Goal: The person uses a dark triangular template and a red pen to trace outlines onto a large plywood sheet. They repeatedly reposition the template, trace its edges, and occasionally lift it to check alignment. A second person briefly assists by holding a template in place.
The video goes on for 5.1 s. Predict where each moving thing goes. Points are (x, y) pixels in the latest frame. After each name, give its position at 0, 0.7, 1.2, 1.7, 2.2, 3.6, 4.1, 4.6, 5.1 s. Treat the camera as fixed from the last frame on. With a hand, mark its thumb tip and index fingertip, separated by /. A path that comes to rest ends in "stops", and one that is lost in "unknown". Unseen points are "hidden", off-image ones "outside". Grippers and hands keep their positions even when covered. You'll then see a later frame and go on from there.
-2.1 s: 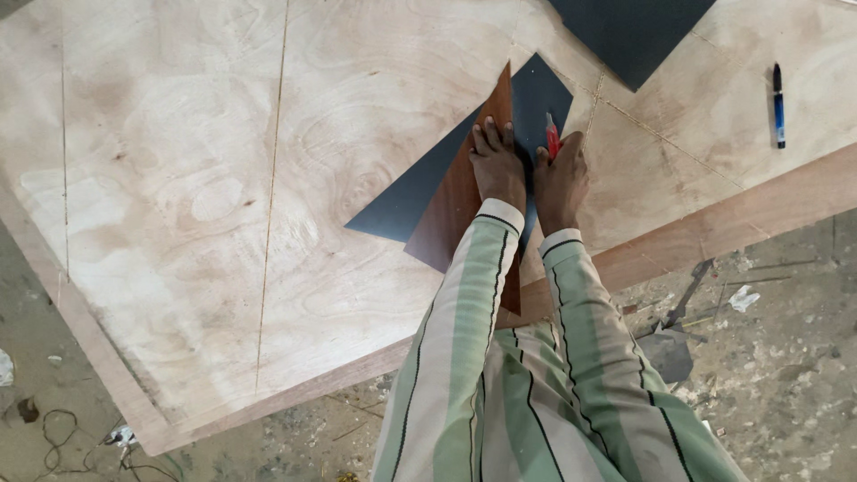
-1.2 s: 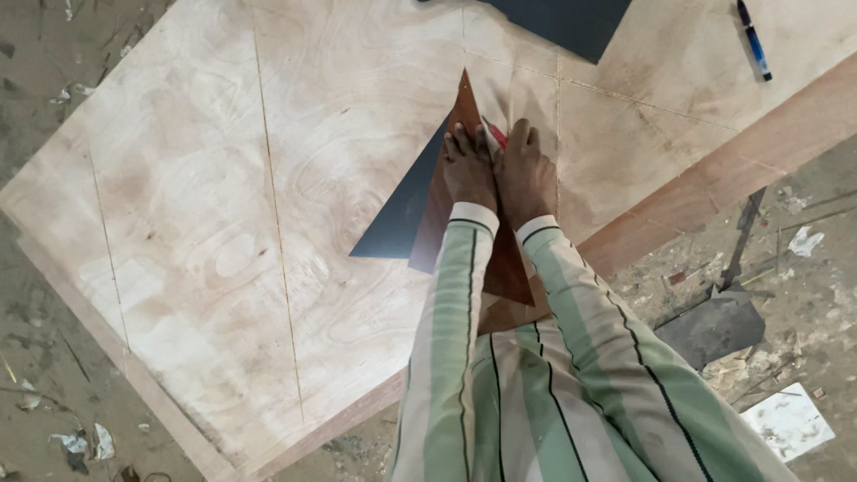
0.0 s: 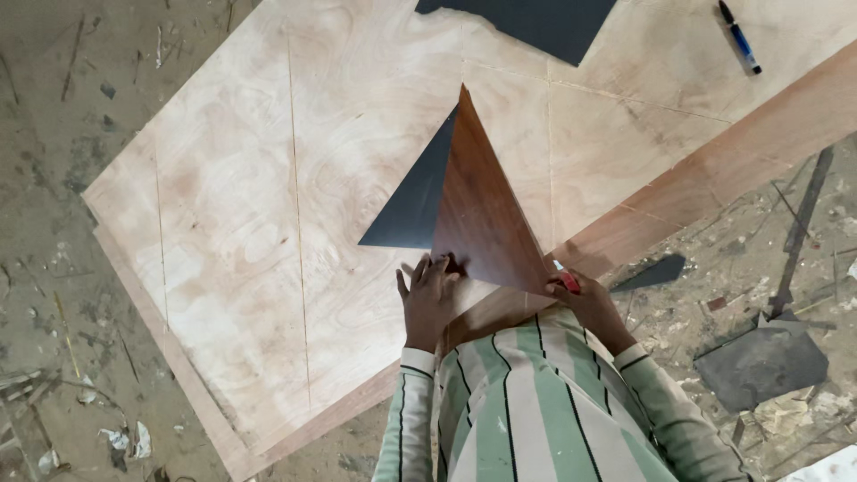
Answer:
brown wood-grain laminate triangle: (482, 214) (579, 137) (365, 143) (375, 153) stops
dark grey laminate triangle: (418, 204) (452, 194) (461, 227) (507, 241) (583, 227) (616, 175) (619, 177) (614, 184) (609, 182)
red utility knife: (568, 280) (693, 232) (467, 180) (588, 284) (668, 222) (749, 159) (766, 145) stops
left hand: (453, 276)/(440, 257) (430, 231)/(381, 192) (447, 261)/(402, 234) (506, 319)/(474, 301) (508, 271)/(489, 256) (560, 277)/(562, 279) (563, 276)/(567, 278) (557, 288)/(564, 292) (556, 284)/(564, 289)
right hand: (553, 287)/(557, 279) (659, 230)/(652, 228) (451, 184)/(454, 180) (564, 281)/(560, 284) (641, 225)/(634, 226) (721, 160)/(732, 172) (737, 147)/(741, 155) (735, 150)/(735, 159) (734, 152)/(737, 162)

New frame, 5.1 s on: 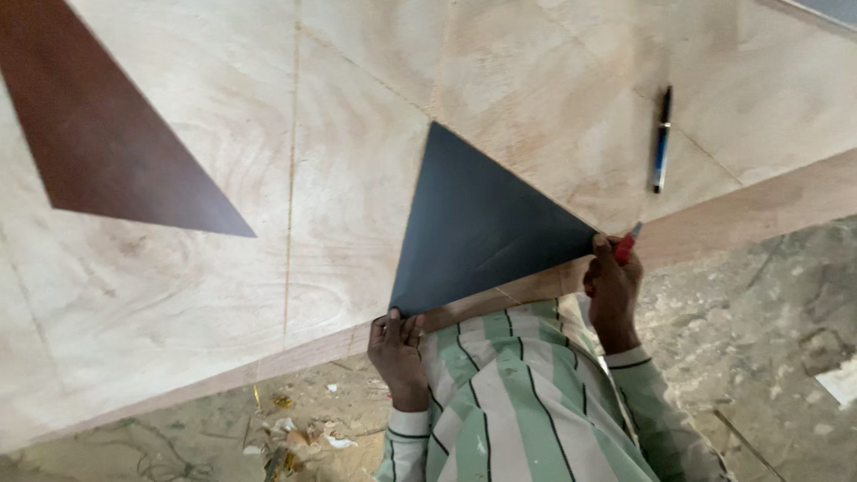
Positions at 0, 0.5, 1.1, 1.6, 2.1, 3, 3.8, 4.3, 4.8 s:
dark grey laminate triangle: (475, 225) (484, 227) (497, 221) (471, 232) (464, 234) (504, 216) (502, 226) (493, 238) (497, 252)
red utility knife: (625, 246) (628, 245) (636, 241) (630, 251) (627, 253) (652, 235) (653, 235) (642, 255) (609, 280)
left hand: (390, 313)/(399, 318) (394, 312)/(400, 315) (399, 311)/(406, 317) (391, 323)/(396, 326) (386, 324)/(391, 327) (404, 311)/(411, 313) (407, 313)/(415, 316) (498, 245)/(477, 205) (491, 209)/(475, 165)
right hand: (600, 238)/(598, 245) (601, 234)/(599, 243) (609, 234)/(609, 245) (605, 244)/(602, 252) (602, 247)/(601, 258) (624, 235)/(626, 244) (627, 234)/(627, 242) (616, 248)/(615, 257) (588, 276)/(593, 296)

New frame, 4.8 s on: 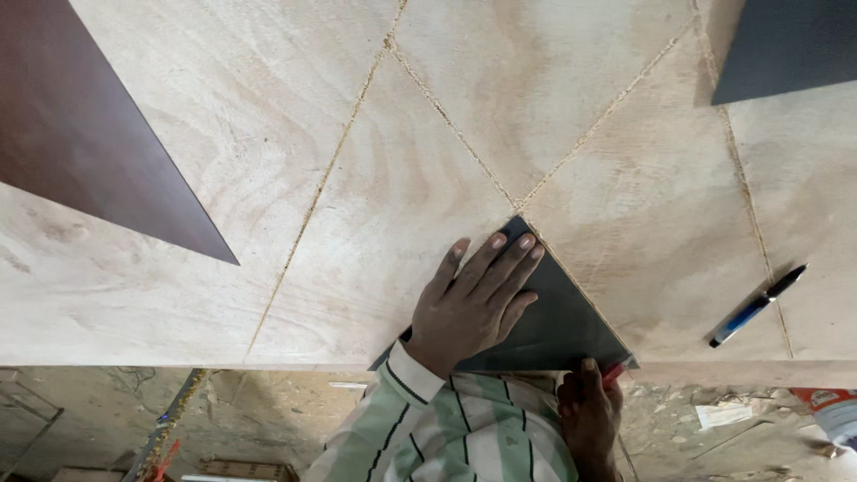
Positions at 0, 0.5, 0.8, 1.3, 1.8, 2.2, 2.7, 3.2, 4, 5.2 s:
dark grey laminate triangle: (516, 319) (517, 322) (517, 321) (522, 326) (517, 327) (529, 326) (529, 303) (534, 298) (517, 308) (515, 325)
red utility knife: (613, 374) (616, 383) (614, 382) (594, 387) (590, 382) (599, 375) (619, 360) (630, 353) (614, 361) (566, 355)
left hand: (535, 294)/(539, 245) (538, 300)/(543, 252) (535, 301)/(541, 252) (511, 302)/(506, 255) (503, 297)/(496, 250) (526, 292)/(525, 246) (547, 323)/(541, 282) (500, 343)/(514, 320) (478, 343)/(505, 324) (484, 323)/(501, 244)
right hand: (593, 360)/(590, 382) (592, 365)/(592, 385) (590, 365)/(589, 386) (574, 368)/(566, 393) (570, 365)/(563, 391) (577, 358)/(571, 385) (599, 342)/(595, 363) (609, 336)/(605, 362) (591, 343)/(589, 369) (556, 340)/(557, 346)

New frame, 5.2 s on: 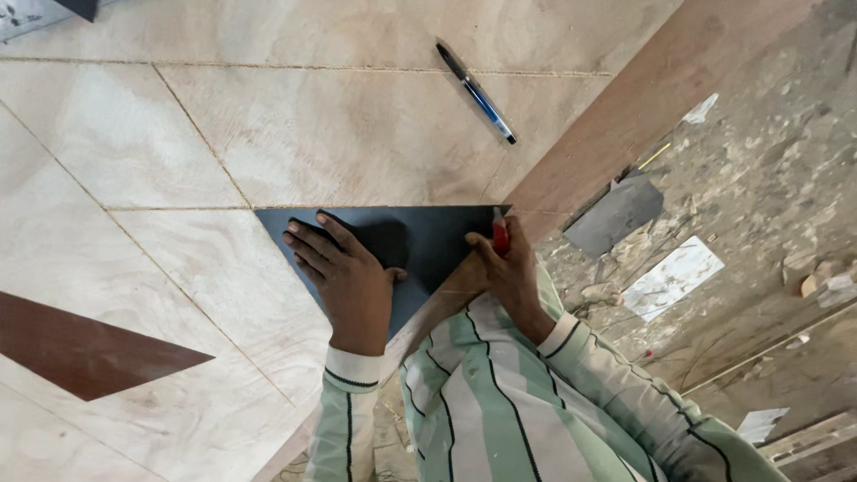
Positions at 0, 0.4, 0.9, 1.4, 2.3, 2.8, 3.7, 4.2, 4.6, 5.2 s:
red utility knife: (499, 234) (536, 212) (487, 258) (460, 252) (501, 253) (491, 262) (487, 265) (486, 265) (483, 263) (465, 321)
left hand: (406, 269)/(317, 218) (404, 257)/(314, 205) (401, 252)/(316, 192) (386, 268)/(406, 231) (425, 287)/(457, 257) (439, 273)/(472, 253) (444, 274)/(471, 254) (445, 273)/(473, 254) (447, 274)/(472, 251) (440, 269)/(456, 252)
right hand: (472, 233)/(491, 234) (517, 204)/(513, 206) (490, 248)/(487, 230) (466, 255)/(461, 231) (501, 260)/(511, 234) (488, 270)/(498, 247) (485, 273)/(499, 251) (484, 270)/(493, 255) (483, 270)/(491, 254) (459, 321)/(470, 309)

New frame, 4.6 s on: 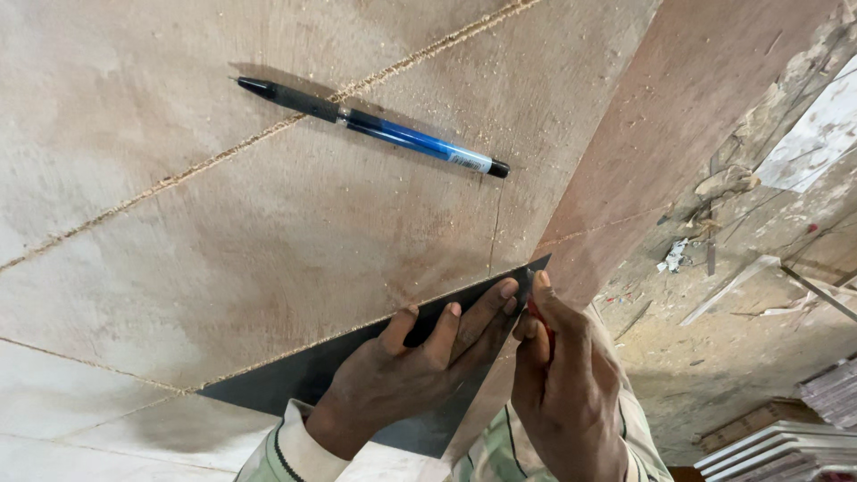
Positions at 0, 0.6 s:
red utility knife: (534, 311) (538, 387)
left hand: (485, 344)/(511, 297) (473, 335)/(487, 303)
right hand: (538, 319)/(543, 293) (529, 390)/(540, 365)

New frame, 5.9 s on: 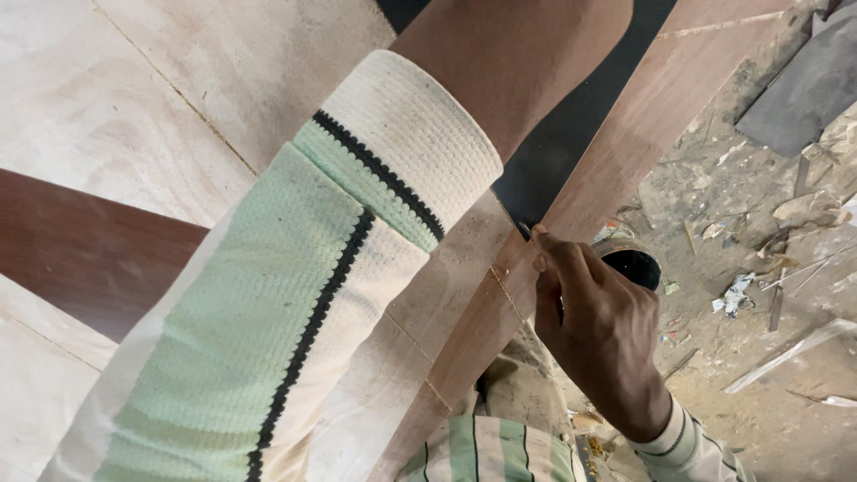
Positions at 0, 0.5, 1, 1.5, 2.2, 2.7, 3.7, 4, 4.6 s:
brown wood-grain laminate triangle: (87, 252) (87, 252) (87, 252) (87, 252) (87, 252) outside (321, 237) (340, 251) (349, 242)
dark grey laminate triangle: (569, 127) (569, 127) (569, 127) outside (324, 364) (415, 435) (222, 241) (277, 197) (266, 207)
red utility knife: (546, 268) (600, 334) (634, 243) (597, 119) (290, 91) (116, 196) (517, 250) (526, 201) (586, 172)
right hand: (554, 264)/(542, 235) (588, 323)/(589, 295) (597, 235)/(600, 212) (551, 110)/(573, 80) (309, 153)/(261, 87) (165, 250)/(108, 214) (497, 225)/(467, 229) (516, 224)/(491, 190) (551, 207)/(567, 183)

